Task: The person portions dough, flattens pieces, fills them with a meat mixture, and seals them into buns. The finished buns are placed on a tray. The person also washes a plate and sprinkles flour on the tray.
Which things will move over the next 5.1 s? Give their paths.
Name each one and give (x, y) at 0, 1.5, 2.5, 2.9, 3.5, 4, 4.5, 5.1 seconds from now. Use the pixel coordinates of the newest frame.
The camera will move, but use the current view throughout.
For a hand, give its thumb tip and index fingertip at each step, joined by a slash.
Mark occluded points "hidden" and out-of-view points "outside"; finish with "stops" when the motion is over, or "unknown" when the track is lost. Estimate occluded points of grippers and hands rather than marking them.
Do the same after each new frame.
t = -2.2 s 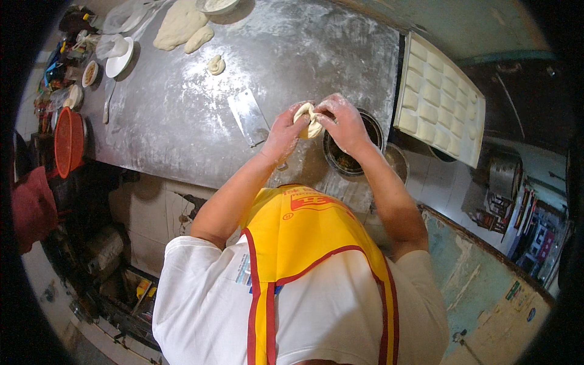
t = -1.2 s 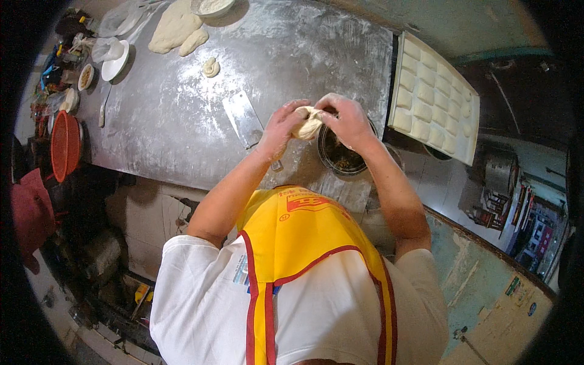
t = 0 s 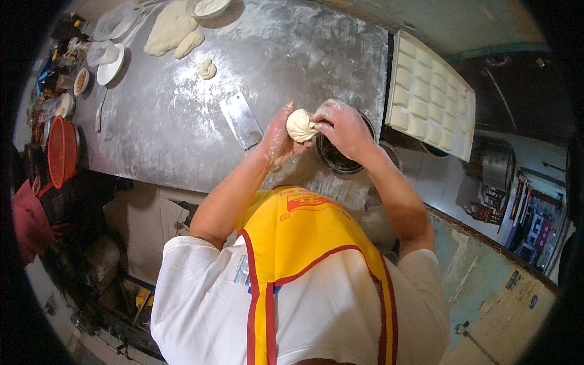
round filled dough bun: (301, 125) (462, 138) (465, 148) (461, 146) (461, 146) hidden hidden hidden
dark metal pot of filling: (345, 143) (345, 143) (345, 143) (345, 143) (344, 140) (335, 78) (292, 13) (292, 13)
left hand: (289, 103)/(313, 115) (465, 142)/(460, 133) (464, 154)/(467, 143) (414, 56)/(415, 47) (176, 122)/(167, 121) (192, 138)/(173, 134) stops
right hand: (317, 126)/(315, 120) (439, 222)/(432, 203) (419, 225)/(411, 209) (408, 201)/(398, 200) (364, 162)/(357, 161) (359, 105)/(362, 106) (321, 37)/(314, 40) (272, 157)/(277, 139)

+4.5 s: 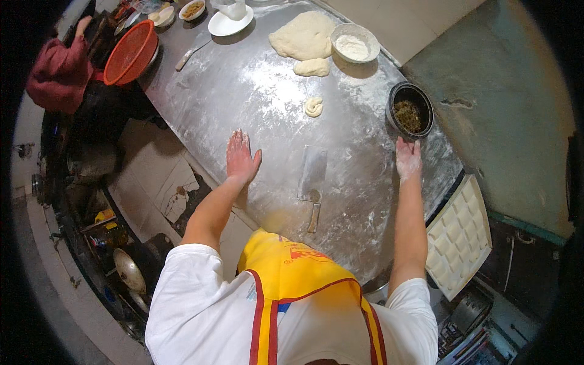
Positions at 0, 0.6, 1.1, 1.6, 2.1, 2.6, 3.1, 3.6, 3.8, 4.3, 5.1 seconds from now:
steel cleaver: (313, 179) (314, 176) (310, 116) (346, 160) (385, 111) (375, 143) (365, 171) stops
small coiled dough scrap: (314, 107) (314, 107) (314, 92) (322, 75) stops
left hand: (259, 151)/(244, 133) (260, 151)/(246, 134) (238, 138)/(234, 120) (224, 103)/(218, 87) (227, 101)/(218, 85) (226, 102)/(217, 85) (230, 100)/(222, 84) (211, 100)/(208, 84) (210, 101)/(207, 83) (210, 102)/(206, 84) (216, 98)/(212, 83)
right hand: (414, 143)/(407, 140) (313, 214)/(326, 203) (328, 147)/(326, 147) (356, 196)/(353, 196) (384, 127)/(389, 123) (351, 45)/(355, 44) (366, 201)/(361, 194) (345, 171)/(347, 168) (312, 135)/(321, 130) (291, 184)/(304, 168) (302, 166)/(321, 152)

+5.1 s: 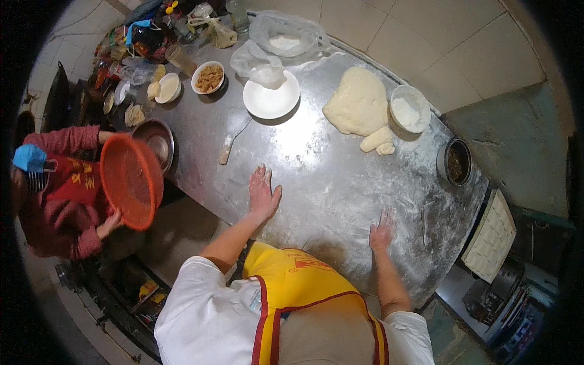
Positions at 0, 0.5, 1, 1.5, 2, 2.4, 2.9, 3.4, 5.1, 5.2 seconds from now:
wide shallow white bowl: (271, 95) (271, 93) (288, 132) (288, 132) (288, 132) (288, 132) (288, 134) (288, 132) (287, 152) (287, 152)
small clear plastic bag of white powder: (257, 66) (257, 66) (257, 66) (264, 70) (277, 69) (264, 66) (272, 74) (273, 71) (281, 79) (281, 79)
left hand: (278, 187)/(266, 168) (266, 113)/(264, 110) (250, 124)/(246, 126) (249, 66)/(241, 67) (263, 73)/(260, 73) (250, 72)/(248, 73) (267, 151)/(263, 144) (270, 148)/(268, 143) (261, 177)/(261, 156) (261, 176)/(262, 155)
right hand: (371, 225)/(384, 209) (370, 227)/(384, 211) (373, 225)/(385, 210) (284, 84)/(297, 77) (300, 72)/(303, 69) (273, 74)/(273, 72) (269, 77)/(274, 69) (278, 72)/(278, 70) (301, 217)/(314, 205) (304, 233)/(317, 224)

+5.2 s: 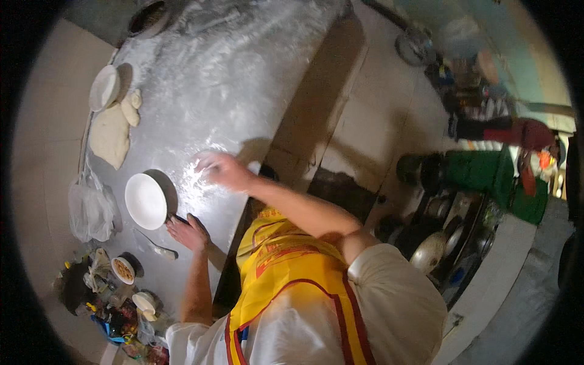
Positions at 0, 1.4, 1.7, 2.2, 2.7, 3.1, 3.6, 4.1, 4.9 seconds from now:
wide shallow white bowl: (146, 201) (146, 201) (146, 201) (146, 201) (146, 201) (144, 193) (216, 180) (412, 312) (434, 329)
left hand: (188, 216)/(170, 217) (188, 227)/(170, 213) (193, 226)/(174, 213) (192, 229)/(174, 216) (193, 222)/(178, 212) (154, 212)/(159, 212) (203, 204)/(200, 194) (402, 306)/(402, 296) (430, 320)/(429, 316)
right hand: (203, 175)/(192, 161) (209, 150)/(209, 148) (213, 146)/(214, 144) (221, 142)/(220, 142) (238, 152)/(234, 152) (307, 190)/(303, 187) (347, 264)/(342, 259) (408, 311)/(410, 307) (430, 327)/(429, 327)

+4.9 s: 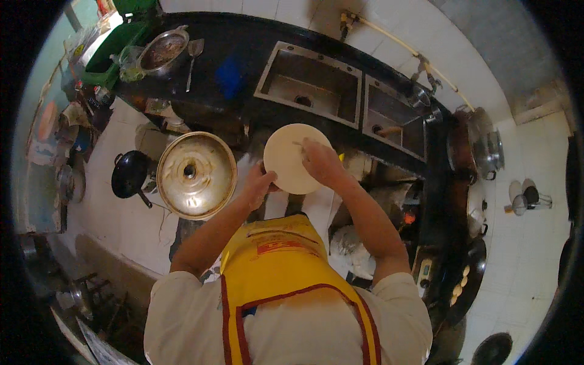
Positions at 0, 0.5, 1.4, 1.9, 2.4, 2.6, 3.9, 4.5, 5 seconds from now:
wide shallow white bowl: (297, 159) (328, 78) (335, 49) (335, 46) (340, 50) (337, 45) (334, 59) (224, 182) (194, 334)
left hand: (277, 172)/(276, 162) (313, 95)/(304, 93) (326, 66)/(321, 66) (327, 63)/(322, 64) (330, 65)/(325, 67) (328, 61)/(323, 62) (323, 76)/(316, 76) (233, 204)/(221, 195) (218, 327)/(211, 324)
right hand: (302, 156)/(306, 154) (324, 89)/(317, 80) (344, 39)/(341, 28) (345, 40)/(341, 28) (346, 39)/(341, 28) (345, 40)/(342, 28) (346, 35)/(352, 21) (294, 163)/(291, 161) (217, 229)/(207, 225)

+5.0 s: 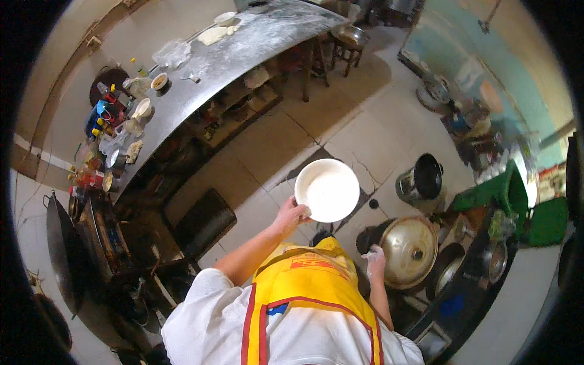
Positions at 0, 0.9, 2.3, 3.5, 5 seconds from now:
wide shallow white bowl: (327, 190) (222, 61) (207, 43) stops
left hand: (307, 208)/(308, 198) (222, 95)/(222, 96) (230, 77)/(218, 83) (226, 77)/(214, 81) (219, 34)/(226, 34)
right hand: (368, 253)/(374, 245) (307, 84)/(306, 82) (224, 30)/(224, 32) (253, 56)/(247, 57) (291, 39)/(289, 38)

